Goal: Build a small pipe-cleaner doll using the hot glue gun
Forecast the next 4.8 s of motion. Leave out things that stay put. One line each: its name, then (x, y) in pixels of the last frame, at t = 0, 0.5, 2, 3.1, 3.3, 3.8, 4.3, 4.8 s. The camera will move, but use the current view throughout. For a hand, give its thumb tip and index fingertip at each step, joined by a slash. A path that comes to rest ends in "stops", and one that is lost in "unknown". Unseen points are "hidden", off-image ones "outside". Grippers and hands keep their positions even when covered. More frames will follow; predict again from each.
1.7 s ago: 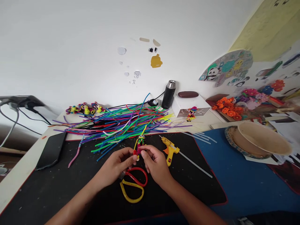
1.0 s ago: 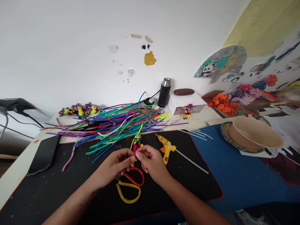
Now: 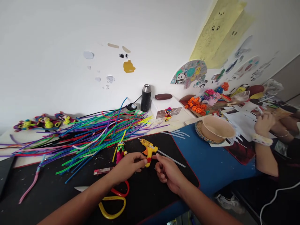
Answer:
yellow hot glue gun: (150, 149) (151, 151) (136, 148) (140, 138) (139, 139) stops
small red and yellow pipe-cleaner piece: (148, 161) (149, 160) (138, 163) (117, 132) (118, 134) stops
left hand: (151, 162)/(148, 165) (152, 160)/(150, 164) (138, 163)/(137, 170) (118, 133)/(116, 140) (119, 134)/(116, 141) (121, 135)/(119, 142) (121, 136)/(119, 142) (119, 135)/(117, 142)
right hand: (155, 152)/(152, 157) (154, 152)/(152, 161) (138, 145)/(126, 154) (138, 136)/(131, 145) (136, 139)/(131, 150) (135, 140)/(132, 153) stops

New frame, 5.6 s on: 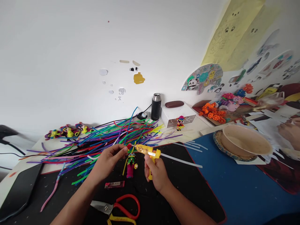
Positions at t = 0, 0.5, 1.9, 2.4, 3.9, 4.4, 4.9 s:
yellow hot glue gun: (150, 154) (150, 155) (150, 155) (149, 155) (152, 155) (166, 162) (161, 164)
small red and yellow pipe-cleaner piece: (129, 147) (128, 146) (129, 147) (130, 148) (121, 145) (113, 157) (119, 168)
left hand: (129, 148)/(127, 155) (128, 147)/(127, 154) (128, 147)/(127, 154) (130, 148)/(129, 154) (121, 147)/(119, 154) (113, 161)/(113, 167) (118, 169)/(118, 177)
right hand: (146, 153)/(145, 169) (145, 154)/(145, 170) (144, 155)/(146, 174) (144, 155)/(146, 174) (148, 154)/(143, 165) (163, 156)/(157, 167) (164, 169)/(170, 179)

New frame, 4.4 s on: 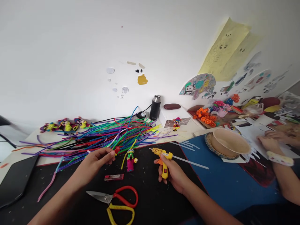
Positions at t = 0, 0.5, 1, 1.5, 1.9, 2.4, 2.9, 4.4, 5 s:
green and magenta pipe-cleaner doll: (130, 160) (130, 160) (130, 160) (130, 160) (137, 158) (135, 154) (132, 148) (128, 152) (124, 149)
small red and yellow pipe-cleaner piece: (117, 150) (121, 161) (123, 166) (126, 167) (128, 166) (128, 165) (116, 146) (118, 173) (117, 174)
left hand: (118, 152)/(115, 159) (121, 161)/(119, 169) (126, 164)/(124, 170) (128, 165)/(127, 172) (130, 166)/(131, 171) (129, 166)/(129, 173) (117, 147)/(114, 154) (119, 169)/(125, 162) (118, 169)/(124, 161)
right hand: (161, 152)/(155, 162) (161, 164)/(165, 174) (134, 171)/(132, 176) (131, 165)/(131, 171) (127, 163)/(128, 171) (129, 159)/(132, 166) (125, 157)/(129, 160) (124, 163)/(127, 163) (122, 158)/(126, 160)

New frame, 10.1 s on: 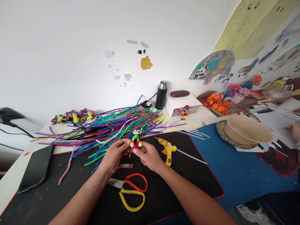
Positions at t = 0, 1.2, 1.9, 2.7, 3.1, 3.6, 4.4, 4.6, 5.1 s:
left hand: (132, 141)/(131, 145) (131, 145)/(132, 143) (131, 146)/(132, 144) (131, 146)/(133, 144) (126, 141)/(130, 143) (132, 149)/(127, 143) stops
right hand: (133, 149)/(135, 151) (131, 152)/(131, 153) (130, 153)/(131, 154) (130, 153)/(131, 154) (131, 153)/(129, 152) (131, 152)/(131, 152) (130, 153)/(134, 155) stops

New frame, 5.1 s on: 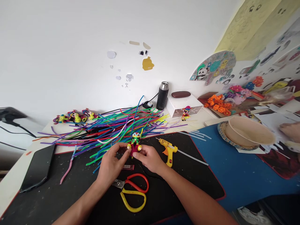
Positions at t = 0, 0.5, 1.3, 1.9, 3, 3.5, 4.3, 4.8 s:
green and magenta pipe-cleaner doll: (135, 143) (135, 143) (132, 148) (130, 150) (130, 143) (131, 144) (130, 147) (130, 147)
small red and yellow pipe-cleaner piece: (129, 146) (130, 147) (129, 151) (127, 154) (131, 147) (133, 147) (132, 150) (133, 150)
left hand: (131, 149)/(129, 148) (132, 151)/(129, 146) (125, 147)/(129, 143) (125, 146)/(129, 139) (126, 140)/(126, 133) (124, 140)/(128, 136) (131, 150)/(133, 144) (132, 149)/(133, 145)
right hand: (132, 154)/(134, 156) (132, 154)/(133, 155) (131, 159)/(133, 161) (129, 160)/(128, 161) (134, 151)/(132, 153) (135, 152)/(131, 156) (135, 156)/(133, 160) (134, 156)/(132, 160)

